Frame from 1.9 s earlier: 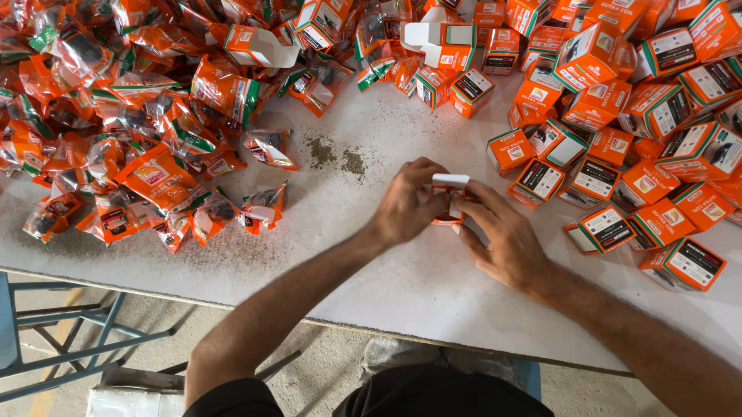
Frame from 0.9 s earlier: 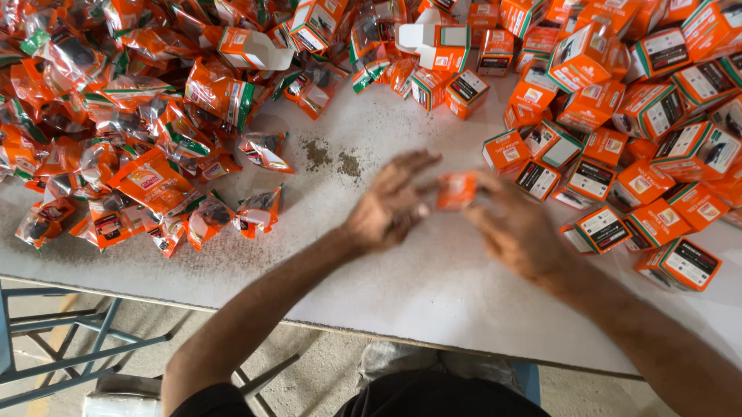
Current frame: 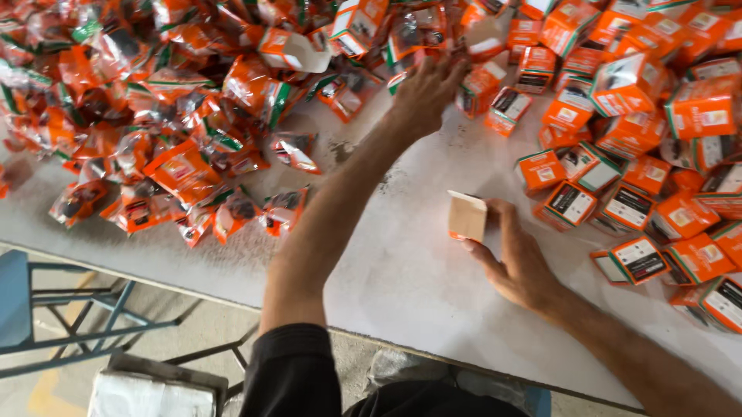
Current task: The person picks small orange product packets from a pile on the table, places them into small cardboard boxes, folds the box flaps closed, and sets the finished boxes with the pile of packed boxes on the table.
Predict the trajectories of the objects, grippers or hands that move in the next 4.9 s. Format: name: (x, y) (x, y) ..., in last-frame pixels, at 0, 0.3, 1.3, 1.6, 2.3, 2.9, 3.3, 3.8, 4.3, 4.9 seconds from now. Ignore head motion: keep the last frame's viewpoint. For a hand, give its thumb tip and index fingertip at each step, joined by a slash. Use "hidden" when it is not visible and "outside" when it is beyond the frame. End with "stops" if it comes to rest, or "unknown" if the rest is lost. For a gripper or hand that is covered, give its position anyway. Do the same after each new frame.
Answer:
small orange cardboard box: (467, 217) (471, 218) (467, 208) (465, 209) (465, 219) (468, 220) (702, 53) (570, 67) stops
small orange cardboard box: (481, 85) (481, 85) (481, 85) (481, 85) (481, 85) (481, 85) (481, 85) (500, 189) (474, 215) (480, 210)
orange product packet: (431, 97) (429, 100) (461, 210) (462, 211) hidden hidden hidden hidden hidden hidden
orange product packet: hidden hidden (427, 87) (427, 87) (427, 87) (427, 87) (427, 87) (427, 87) (417, 65) (484, 225)
left hand: (433, 103)/(458, 64) (422, 114)/(449, 90) (464, 214)/(453, 184) (467, 209)/(466, 196) (465, 246)/(471, 213) (461, 246)/(463, 234) (464, 127)/(464, 102) (447, 177)/(459, 160) (414, 84)/(421, 58) (473, 245)/(480, 203)
right hand: (466, 241)/(484, 203) (470, 244)/(486, 208) (469, 242)/(483, 202) (473, 239)/(476, 201) (470, 239)/(489, 210) (471, 241)/(475, 229) (561, 171)/(593, 141) (479, 216)/(489, 183) (466, 239)/(478, 202) (469, 242)/(482, 203)

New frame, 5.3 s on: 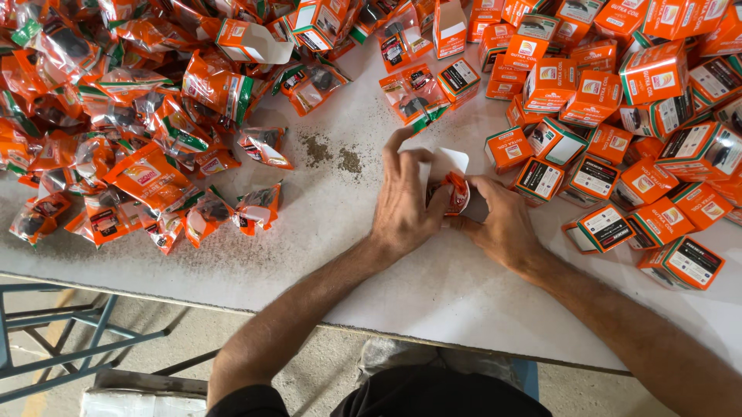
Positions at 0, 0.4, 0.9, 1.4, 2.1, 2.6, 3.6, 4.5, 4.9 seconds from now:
small orange cardboard box: (450, 188) (443, 188) (440, 190) (444, 200) (448, 192) (578, 28) (553, 33) stops
small orange cardboard box: (319, 20) (319, 20) (319, 20) (319, 20) (319, 20) (332, 8) (390, 158) (449, 198) (429, 205)
small orange cardboard box: hidden hidden hidden hidden hidden hidden (355, 142) (335, 108) (322, 169)
orange product packet: (454, 193) (445, 193) (437, 195) hidden hidden hidden hidden hidden hidden
orange product packet: (414, 96) (414, 96) (414, 96) (414, 96) (414, 96) (414, 96) (414, 96) (410, 126) (400, 177)
left hand: (441, 189)/(433, 164) (434, 184)/(433, 177) (428, 184)/(448, 180) (440, 221)/(451, 191) (435, 211)/(443, 183) (343, 38)/(321, 14) (354, 162)/(359, 157) (403, 151)/(430, 124) (398, 211)/(387, 181)
right hand: (443, 222)/(458, 182) (452, 217)/(461, 171) (453, 218)/(451, 184) (453, 218)/(468, 188) (463, 206)/(462, 194) (446, 215)/(452, 178) (446, 202)/(477, 157) (441, 229)/(449, 181) (443, 223)/(445, 178)

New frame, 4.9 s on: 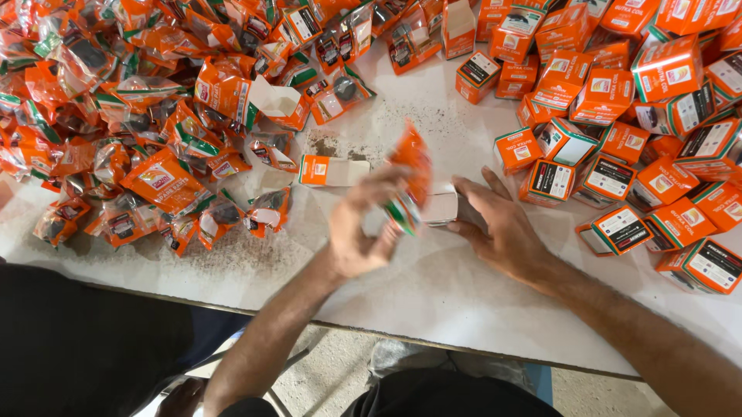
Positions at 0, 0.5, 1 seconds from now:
orange product packet: (408, 180) (463, 251) (446, 201)
left hand: (407, 213)/(395, 184) (443, 278)/(450, 288) (461, 208)/(459, 185)

